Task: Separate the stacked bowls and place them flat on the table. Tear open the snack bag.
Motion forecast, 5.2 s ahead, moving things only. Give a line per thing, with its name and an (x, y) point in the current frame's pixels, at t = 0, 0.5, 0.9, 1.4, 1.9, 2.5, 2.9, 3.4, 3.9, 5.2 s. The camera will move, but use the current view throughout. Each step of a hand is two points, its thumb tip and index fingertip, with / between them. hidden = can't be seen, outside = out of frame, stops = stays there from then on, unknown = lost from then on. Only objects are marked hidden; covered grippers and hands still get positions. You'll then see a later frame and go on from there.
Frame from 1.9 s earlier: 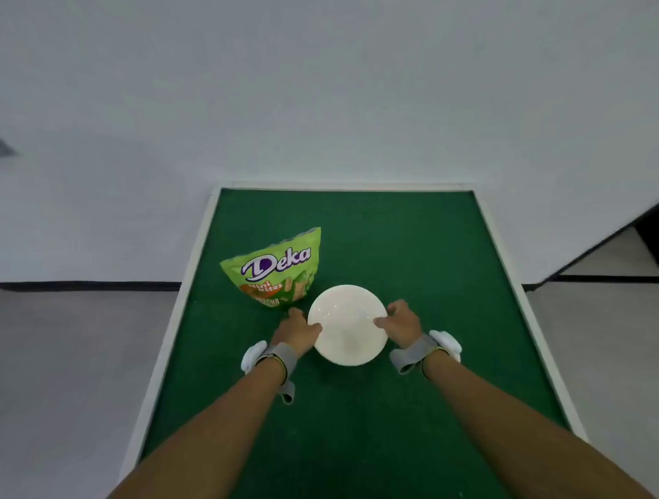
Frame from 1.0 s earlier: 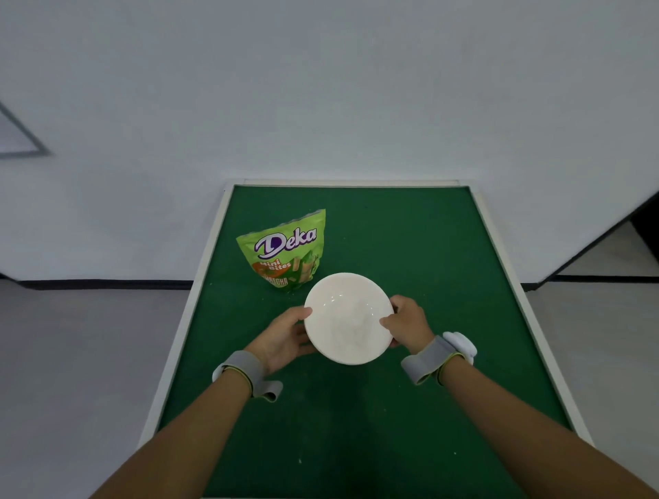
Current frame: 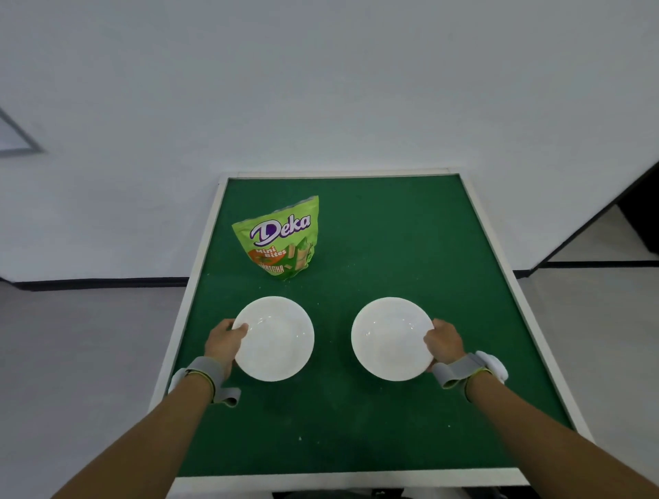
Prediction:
green Deka snack bag: (280, 240) (280, 240) (280, 240) (288, 234) (308, 252) (339, 288) (342, 282) (342, 277) (346, 285) (343, 253)
left hand: (244, 328)/(244, 327) (247, 332)/(233, 313) (273, 214)/(274, 200) (285, 205)/(278, 215) (312, 212)/(301, 221) (350, 244)/(337, 252) (345, 230)/(339, 244) (348, 230)/(349, 245) (347, 248)/(348, 257) (314, 226)/(306, 226)
right hand: (434, 338)/(424, 337) (427, 326)/(428, 314) (320, 219)/(327, 198) (311, 209)/(309, 209) (342, 205)/(342, 205) (373, 226)/(379, 226) (366, 197)/(383, 210) (346, 218)/(352, 247) (348, 243)/(348, 256) (383, 217)/(393, 225)

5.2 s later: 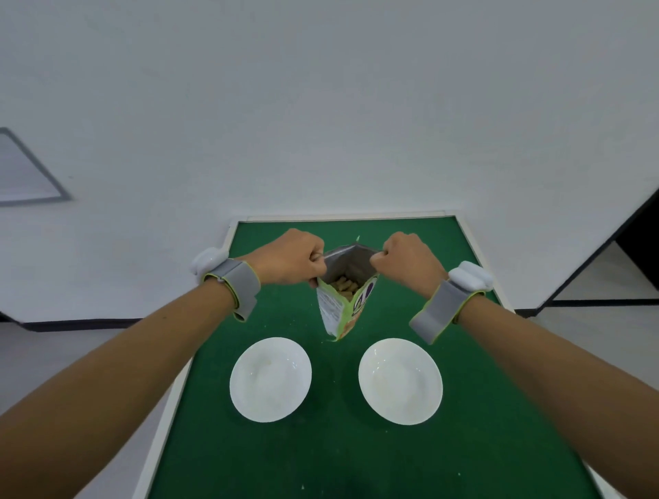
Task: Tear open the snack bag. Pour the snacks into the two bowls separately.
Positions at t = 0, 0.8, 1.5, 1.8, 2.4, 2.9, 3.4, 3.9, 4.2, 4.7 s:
green Deka snack bag: (346, 290) (352, 296) (350, 278) (347, 281) (339, 299) (329, 323) (313, 329) (305, 330) stops
left hand: (319, 265)/(312, 265) (333, 276)/(326, 278) (343, 232)/(321, 226) (347, 235)/(318, 231) (311, 263)/(319, 254) (296, 303)/(290, 304) (273, 323)/(263, 328) (264, 331)/(256, 335) stops
right hand: (382, 257)/(391, 264) (376, 273)/(375, 285) (384, 278)/(356, 296) (384, 272)/(338, 293) (390, 274)/(361, 291) (369, 280)/(367, 298) (345, 279)/(353, 303) (331, 276)/(344, 300) (325, 273)/(340, 296) (326, 273)/(341, 298)

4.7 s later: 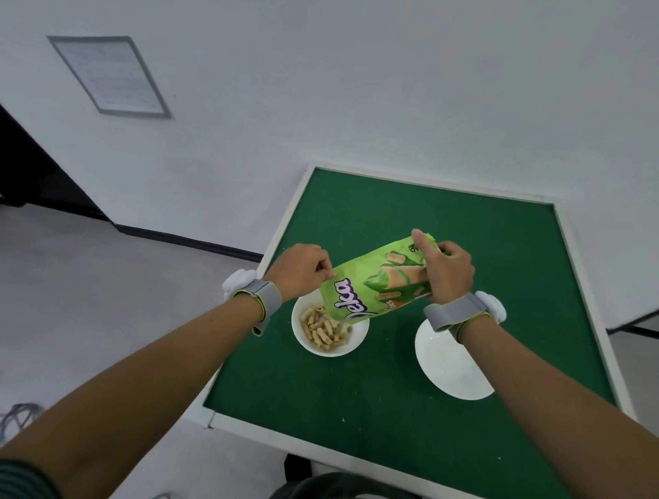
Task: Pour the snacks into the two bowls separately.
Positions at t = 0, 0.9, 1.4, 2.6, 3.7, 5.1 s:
green Deka snack bag: (377, 279) (376, 276) (406, 285) (553, 352) (525, 336) (497, 322)
left hand: (335, 273)/(327, 275) (335, 271)/(326, 273) (397, 240)/(389, 242) (500, 315)/(498, 313) (466, 318)/(461, 315) (450, 321)/(444, 319)
right hand: (417, 229)/(424, 258) (416, 223)/(423, 255) (468, 265)/(448, 285) (657, 331)/(622, 364) (594, 292)/(598, 326) (521, 262)/(562, 278)

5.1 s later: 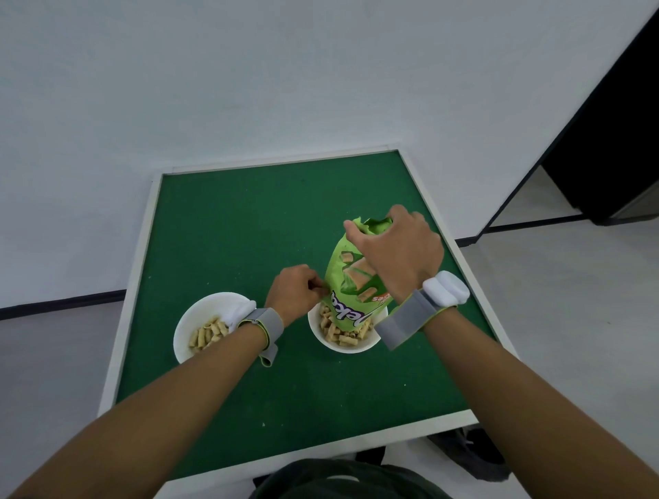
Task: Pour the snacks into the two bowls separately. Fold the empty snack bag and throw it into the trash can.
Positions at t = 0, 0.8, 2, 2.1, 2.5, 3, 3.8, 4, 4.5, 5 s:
green Deka snack bag: (357, 276) (365, 270) (361, 234) (348, 230) (325, 255) (320, 285) (317, 319) (308, 330) (304, 331) (309, 325)
left hand: (325, 290)/(321, 290) (322, 281)/(317, 281) (361, 284)/(347, 252) (359, 273)/(343, 250) (315, 279)/(310, 266) (296, 293)/(297, 288) (288, 256)/(286, 257) (287, 261)/(284, 262) (298, 260)/(296, 262) (307, 265)/(300, 267)
right hand: (349, 217)/(389, 220) (376, 213)/(404, 238) (407, 258)/(364, 263) (387, 262)/(348, 263) (338, 285)/(338, 266) (330, 279)/(334, 266) (327, 273)/(333, 263) (323, 266)/(335, 238) (303, 273)/(321, 269) (301, 275)/(314, 272)

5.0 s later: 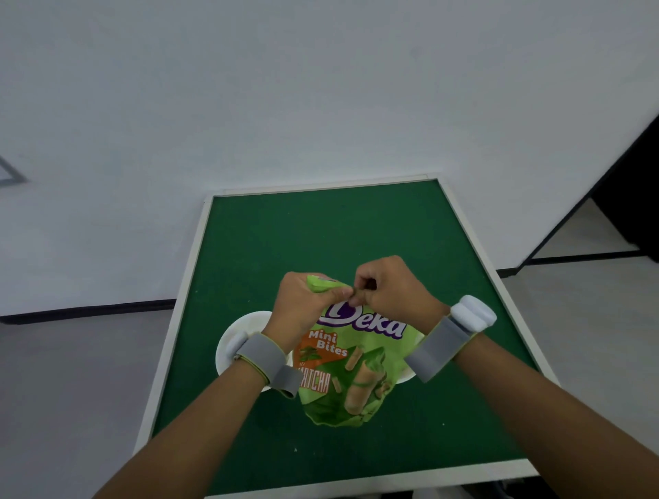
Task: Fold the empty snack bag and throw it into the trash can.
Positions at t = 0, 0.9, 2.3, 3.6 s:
green Deka snack bag: (351, 352) (341, 347) (340, 318) outside
left hand: (352, 292)/(345, 293) (310, 258)/(312, 282) (296, 293)/(309, 292) outside
right hand: (345, 302)/(358, 299) (376, 287)/(387, 286) (369, 314)/(363, 305) outside

